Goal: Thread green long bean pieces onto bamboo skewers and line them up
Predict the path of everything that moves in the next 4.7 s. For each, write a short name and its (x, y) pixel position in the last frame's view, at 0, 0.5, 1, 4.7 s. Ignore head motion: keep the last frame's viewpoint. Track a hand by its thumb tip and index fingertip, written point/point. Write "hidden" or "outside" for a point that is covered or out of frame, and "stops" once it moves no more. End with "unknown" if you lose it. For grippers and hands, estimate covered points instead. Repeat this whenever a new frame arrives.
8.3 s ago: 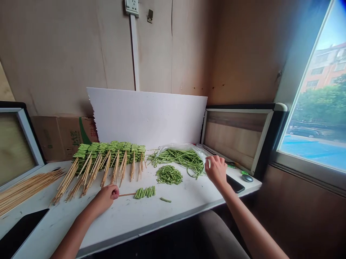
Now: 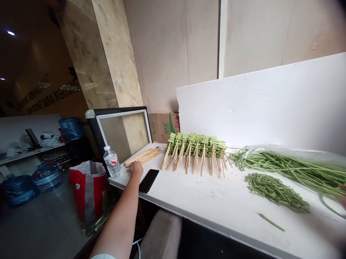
bare bamboo skewer: hidden hidden (149, 149) (298, 200)
left hand: (143, 166)/(140, 166) (139, 167)/(140, 167) (152, 150)/(151, 150) outside

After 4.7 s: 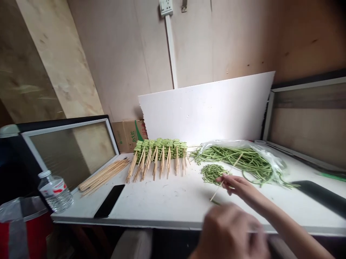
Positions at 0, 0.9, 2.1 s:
bare bamboo skewer: (225, 178) (199, 192) (182, 189)
left hand: (247, 224)/(249, 217) (195, 198)/(198, 201) (167, 197)/(168, 198)

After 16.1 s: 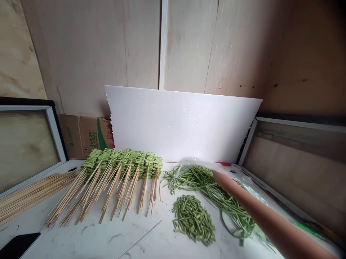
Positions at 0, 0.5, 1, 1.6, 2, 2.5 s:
green long bean: hidden (226, 176) (160, 224) (136, 254) outside outside

